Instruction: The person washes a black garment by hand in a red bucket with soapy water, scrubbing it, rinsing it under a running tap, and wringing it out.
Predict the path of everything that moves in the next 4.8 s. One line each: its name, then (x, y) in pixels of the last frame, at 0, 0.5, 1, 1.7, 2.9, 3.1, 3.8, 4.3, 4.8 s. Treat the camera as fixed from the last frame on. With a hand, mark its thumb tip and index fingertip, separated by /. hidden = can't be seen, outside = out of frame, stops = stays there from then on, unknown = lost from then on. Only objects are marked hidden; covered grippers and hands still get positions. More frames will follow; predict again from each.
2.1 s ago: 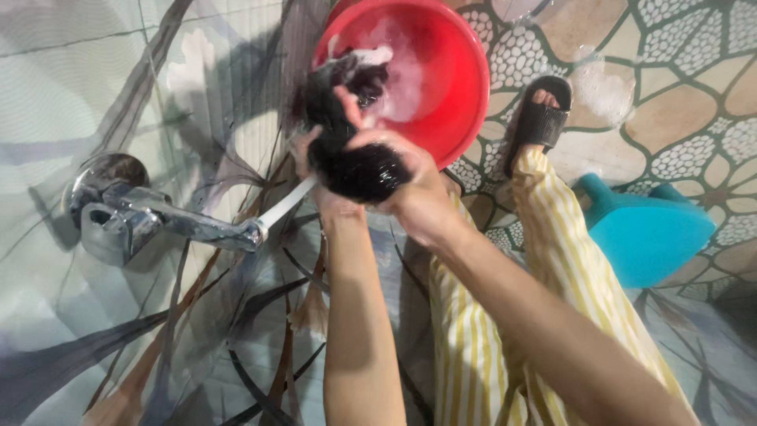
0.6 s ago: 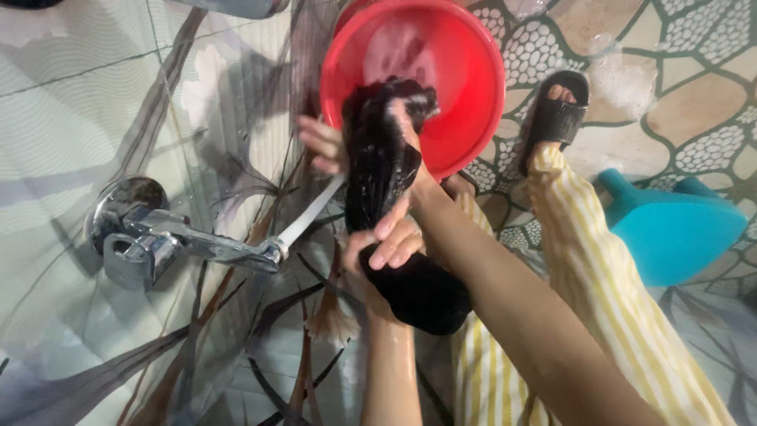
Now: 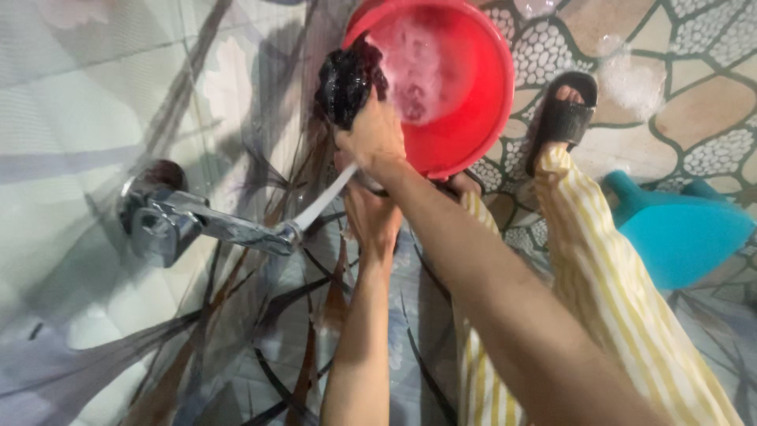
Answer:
black garment: (352, 95) (370, 127) (400, 215) (335, 171) (356, 264) (361, 278) (357, 283) (373, 280) (375, 278)
red plastic bucket: (423, 85) (423, 85) (423, 85) (423, 85) (398, 82) (438, 89) (565, 88) (569, 107) (421, 91)
left hand: (404, 177)/(347, 160) (355, 171)/(365, 157) (358, 236)/(414, 251) (332, 200)/(365, 191) (311, 248)/(338, 235) (322, 267)/(350, 254) (324, 272)/(346, 258) (340, 275)/(359, 257) (340, 277)/(350, 249)
right hand: (338, 123)/(363, 82) (361, 163)/(380, 133) (425, 80)/(361, 86) (335, 197)/(324, 149) (448, 154)/(448, 155) (434, 133)/(436, 132) (464, 140)/(466, 132) (457, 153)/(459, 140) (458, 148)/(462, 151)

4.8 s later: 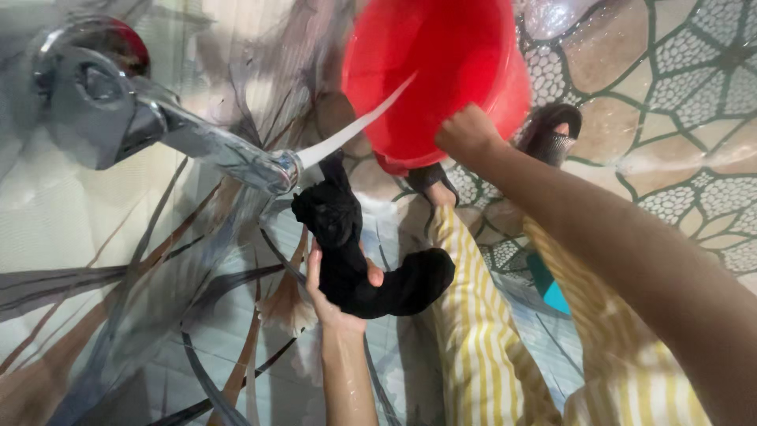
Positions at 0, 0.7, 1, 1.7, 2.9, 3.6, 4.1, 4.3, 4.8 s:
black garment: (352, 263) (386, 197) (405, 148) (384, 93) (392, 94) (441, 66) (399, 63) (394, 92) (408, 79)
red plastic bucket: (433, 73) (418, 63) stops
left hand: (313, 255)/(329, 226) (351, 179)/(378, 165) (361, 134)/(337, 113) (371, 141)/(340, 119) (366, 180)/(347, 178) (393, 90)/(383, 106) (391, 144)/(383, 138) (380, 209)/(370, 191) (376, 186)/(356, 167)
right hand: (457, 144)/(459, 148) (436, 218)/(433, 211) (430, 214)/(450, 187) (382, 202)/(407, 131) (388, 133)/(393, 129) (417, 187)/(414, 149) (392, 140)/(370, 107) (396, 157)/(380, 136) (376, 168)/(350, 133)

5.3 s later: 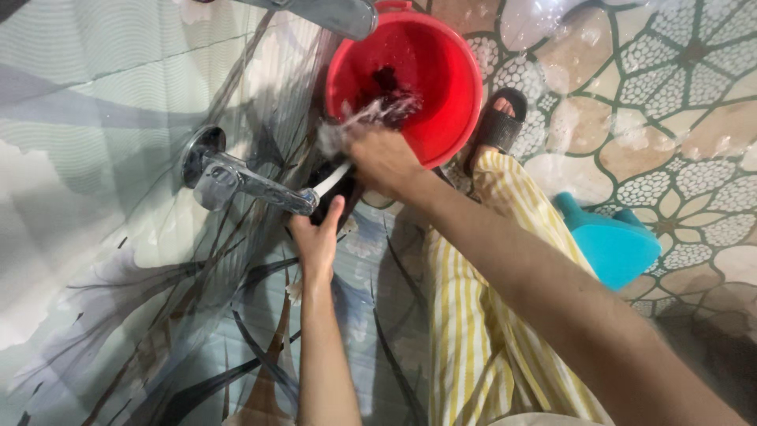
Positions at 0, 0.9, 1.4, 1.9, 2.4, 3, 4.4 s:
black garment: (373, 124) (357, 169) (380, 125) (381, 128) (423, 148) (403, 114) (344, 195)
left hand: (341, 196)/(330, 188) (327, 221)/(309, 208) (369, 185)/(352, 154) (393, 182)/(392, 178) (433, 213)/(436, 202) (371, 194)/(350, 173) (300, 221)/(295, 212)
right hand: (358, 168)/(354, 149) (373, 144)/(354, 133) (352, 180)/(342, 160) (386, 164)/(380, 140) (452, 173)/(441, 166) (459, 140)/(447, 115) (333, 169)/(337, 156)

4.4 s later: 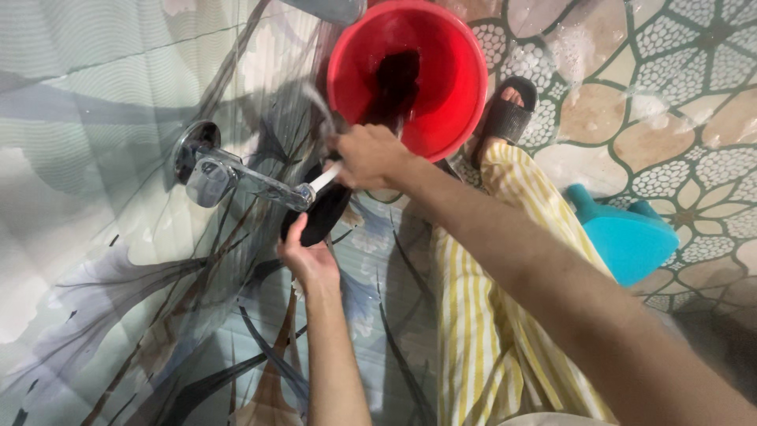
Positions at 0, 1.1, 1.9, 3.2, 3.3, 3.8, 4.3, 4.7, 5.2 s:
black garment: (343, 189) (332, 170) (386, 149) (382, 118) (387, 108) (359, 117) (361, 239) (371, 108) (361, 122)
left hand: (299, 216)/(294, 207) (313, 215)/(301, 203) (374, 176)/(364, 166) (340, 179)/(349, 166) (340, 181)/(355, 168) (336, 118)/(353, 117) (341, 276)/(345, 258) (370, 188)/(357, 172) (335, 103)/(370, 91)
right hand: (331, 163)/(335, 149) (326, 174)/(319, 152) (373, 236)/(362, 208) (364, 177)/(354, 125) (360, 182)/(342, 108) (382, 172)/(376, 119) (360, 139)/(353, 132) (357, 158)/(336, 139) (377, 191)/(360, 169)

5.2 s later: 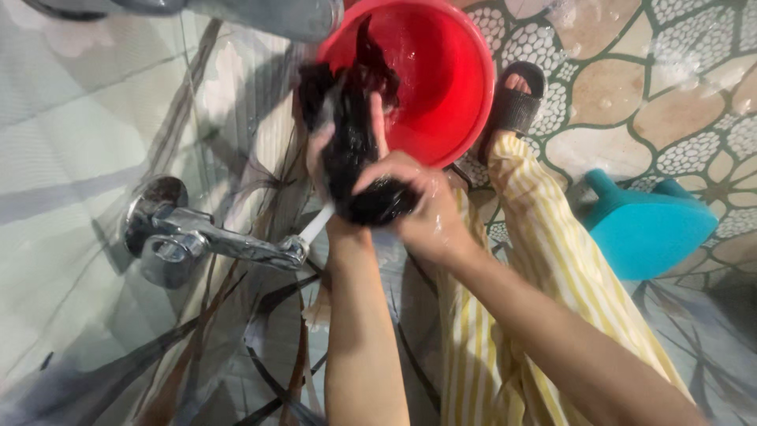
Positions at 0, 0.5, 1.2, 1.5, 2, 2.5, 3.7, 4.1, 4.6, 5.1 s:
black garment: (357, 136) (361, 135) (348, 124) (370, 171) (341, 109) (364, 113) (346, 133) (342, 100) (362, 185) (378, 215)
left hand: (324, 116)/(364, 96) (332, 128)/(353, 127) (335, 157)/(346, 154) (352, 214)/(358, 214) (397, 172)/(401, 172) (398, 186)/(379, 157) (402, 190)/(407, 189) (397, 167)/(369, 156) (357, 189)/(383, 193) (359, 201)/(384, 206)
right hand: (385, 217)/(362, 196) (391, 156)/(382, 113) (397, 222)/(394, 219) (390, 105)/(319, 115) (339, 145)/(364, 119) (347, 150)/(396, 81) (327, 157)/(331, 138) (327, 131)/(359, 71) (319, 141)/(288, 114) (309, 138)/(329, 135)

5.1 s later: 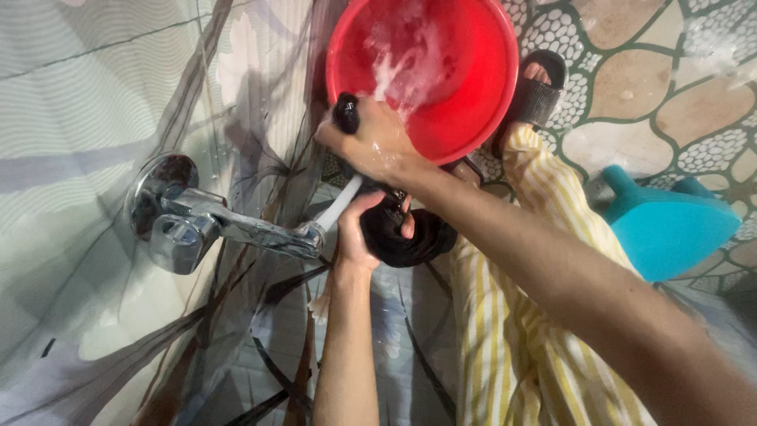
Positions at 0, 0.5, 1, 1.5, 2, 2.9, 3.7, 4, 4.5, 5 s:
black garment: (390, 213) (351, 235) (365, 266) (373, 261) (373, 272) (409, 209) (414, 110) (423, 145) (425, 129) (432, 179)
red plastic bucket: (422, 71) (427, 72) (457, 66) (421, 82) (445, 96) (439, 86) stops
left hand: (371, 198)/(396, 203) (321, 237)/(345, 224) (328, 259)/(353, 251) (333, 256)/(356, 243) (338, 265)/(361, 254) (365, 190)/(400, 170) (390, 170)/(396, 157) (421, 288)/(408, 262) (338, 201)/(357, 187) (415, 298)/(418, 285)
right hand: (321, 131)/(341, 128) (480, 138)/(484, 136) (472, 82)/(472, 78) (527, 84)/(518, 93) (518, 94)/(508, 95) (443, 174)/(425, 195) (463, 198)/(448, 136) (437, 193)/(411, 172) (389, 233)/(374, 211) (460, 149)/(446, 113)

